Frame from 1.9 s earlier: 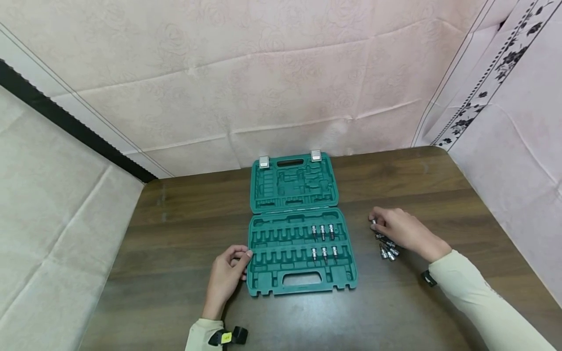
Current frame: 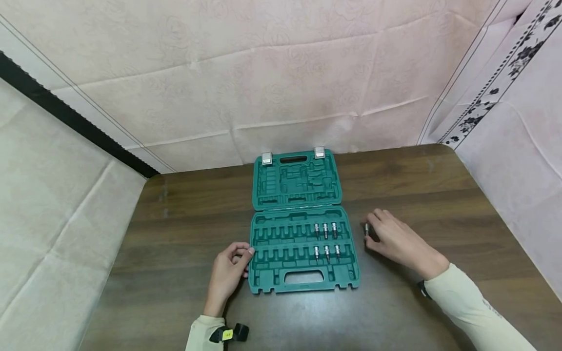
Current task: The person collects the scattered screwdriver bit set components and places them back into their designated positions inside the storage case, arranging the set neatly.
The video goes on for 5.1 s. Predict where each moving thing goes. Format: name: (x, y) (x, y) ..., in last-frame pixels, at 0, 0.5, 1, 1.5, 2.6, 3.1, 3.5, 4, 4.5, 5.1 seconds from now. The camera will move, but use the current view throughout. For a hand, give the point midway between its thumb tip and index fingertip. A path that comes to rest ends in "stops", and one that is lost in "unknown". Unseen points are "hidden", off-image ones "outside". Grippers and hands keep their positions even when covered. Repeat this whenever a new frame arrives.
chrome bit socket: (366, 230) (352, 233) (337, 229) (322, 228) (308, 230) stops
right hand: (364, 231) (348, 234) (334, 231) (317, 228) (304, 231) (305, 235) (320, 233) (366, 237) (390, 253) (383, 256)

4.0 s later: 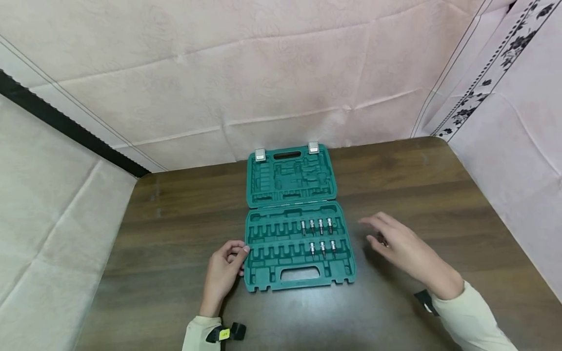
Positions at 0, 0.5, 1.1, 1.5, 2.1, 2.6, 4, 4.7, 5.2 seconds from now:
chrome bit socket: hidden (382, 245) (379, 249) (369, 250) (360, 246) (357, 254) (332, 251) (309, 251) (302, 250)
right hand: (362, 232) (386, 247) (379, 251) (366, 251) (357, 247) (356, 254) (328, 257) (304, 255) (297, 254)

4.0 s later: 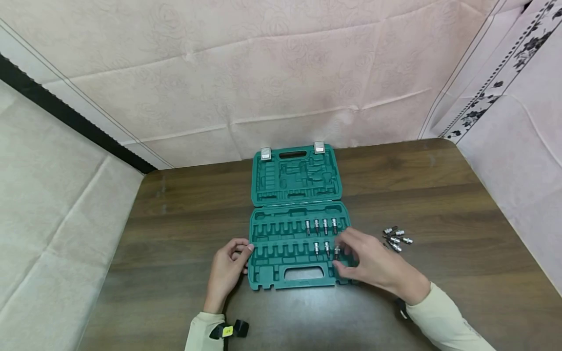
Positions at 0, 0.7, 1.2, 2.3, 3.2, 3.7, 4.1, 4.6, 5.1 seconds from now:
chrome bit socket: (336, 252) (313, 251) (306, 250) stops
chrome bit socket: hidden (388, 251) (388, 251) (388, 251) (388, 251) (381, 252) (370, 249) (365, 251) (367, 253)
right hand: (332, 258) (308, 254) (300, 253) (304, 257) (385, 250) (380, 251) (370, 251) (364, 252) (365, 256)

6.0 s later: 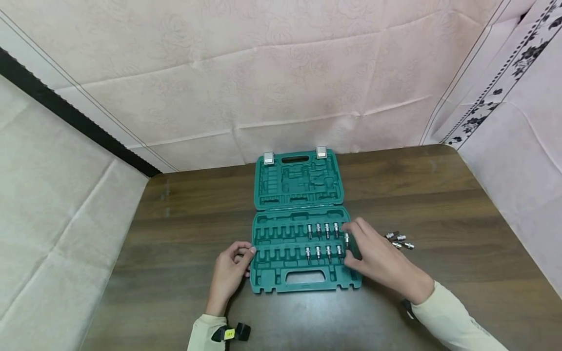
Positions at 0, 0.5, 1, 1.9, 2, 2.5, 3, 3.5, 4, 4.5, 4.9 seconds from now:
chrome bit socket: (347, 240) (332, 236) (320, 237) (307, 233) (307, 233) (305, 229) (302, 229) stops
right hand: (343, 241) (328, 238) (317, 240) (303, 234) (303, 234) (302, 230) (298, 231) (297, 232) (294, 233) (295, 235) (295, 243)

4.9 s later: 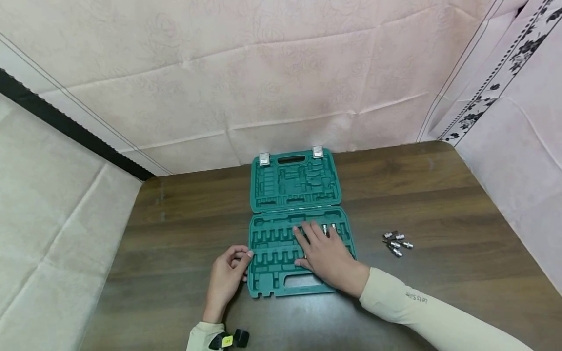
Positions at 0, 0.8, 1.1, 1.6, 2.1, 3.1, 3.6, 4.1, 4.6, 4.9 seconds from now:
right hand: (292, 245) (295, 254) (295, 253) (302, 249) (336, 242) (392, 253) (396, 254) (388, 256) (387, 259) (389, 261)

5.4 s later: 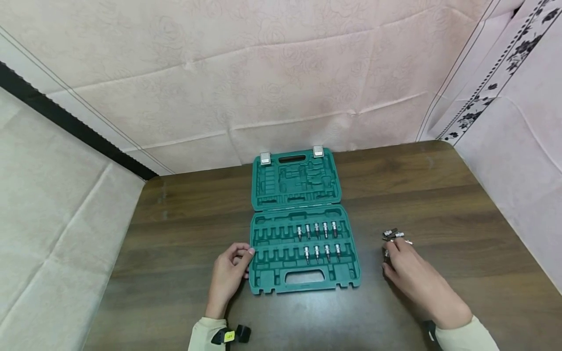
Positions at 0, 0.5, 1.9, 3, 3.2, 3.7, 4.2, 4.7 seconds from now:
chrome bit socket: (386, 254) (381, 248) (331, 249) (295, 252) (292, 254) (286, 254) stops
right hand: (384, 259) (378, 251) (326, 253) (291, 254) (288, 257) (282, 256) stops

